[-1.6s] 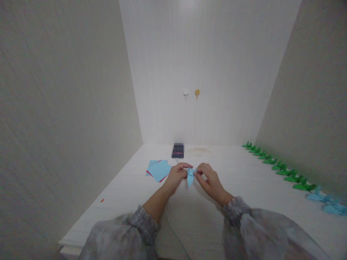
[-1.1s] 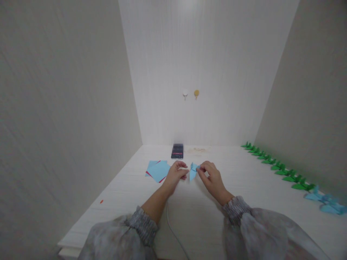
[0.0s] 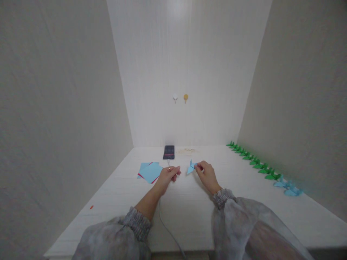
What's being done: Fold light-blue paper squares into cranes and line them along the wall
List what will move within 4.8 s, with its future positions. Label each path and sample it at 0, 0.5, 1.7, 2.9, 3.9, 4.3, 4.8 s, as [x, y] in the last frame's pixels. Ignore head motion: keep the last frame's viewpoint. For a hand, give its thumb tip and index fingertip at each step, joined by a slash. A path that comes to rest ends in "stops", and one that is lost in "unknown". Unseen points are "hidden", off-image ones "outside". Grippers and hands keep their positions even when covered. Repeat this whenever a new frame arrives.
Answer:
light-blue paper crane: [191, 168] [245, 175] [314, 203] [314, 202] [303, 200] [299, 199] [299, 199]
left hand: [179, 167]/[180, 174] [180, 174]/[180, 182] [185, 179]/[184, 186] [185, 178]/[184, 185] [184, 175]/[182, 182] [163, 167]/[163, 162] [160, 171]/[156, 172]
right hand: [196, 166]/[197, 169] [257, 179]/[255, 181] [336, 210]/[334, 212] [336, 211]/[333, 210] [311, 184]/[307, 183] [194, 165]/[191, 165] [185, 170]/[182, 171]

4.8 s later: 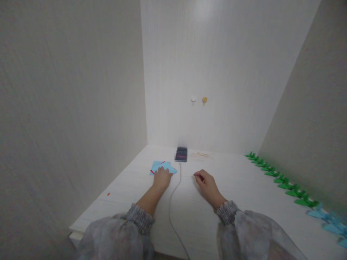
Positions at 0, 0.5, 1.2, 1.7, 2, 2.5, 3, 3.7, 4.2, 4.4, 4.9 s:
light-blue paper square: [166, 168] [167, 164] [191, 175] [196, 181] [194, 181] [196, 185] [197, 182] stops
left hand: [172, 173]/[168, 173] [168, 165]/[168, 165] [186, 173]/[187, 171] [183, 168]/[189, 172] [189, 177]/[189, 175] [193, 182]/[190, 175] [196, 178]/[195, 174] [194, 175]/[192, 171] [194, 175]/[194, 171] [195, 174]/[194, 170] [194, 173]/[189, 168]
right hand: [198, 177]/[195, 177] [196, 178]/[193, 179] [196, 176]/[192, 174] [200, 180]/[196, 176] [198, 185]/[192, 178] [197, 179]/[196, 184] [199, 176]/[199, 182] stops

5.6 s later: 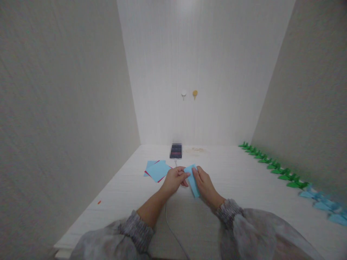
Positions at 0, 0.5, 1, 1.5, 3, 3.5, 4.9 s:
left hand: [191, 173]/[189, 172] [188, 170]/[184, 171] [186, 169]/[184, 172] [191, 172]/[191, 174] [191, 176]/[190, 185] [192, 176]/[190, 184] [194, 179]/[193, 183]
right hand: [194, 169]/[195, 177] [195, 169]/[193, 176] [194, 169]/[192, 176] [198, 167]/[195, 175] [193, 170]/[190, 169] stops

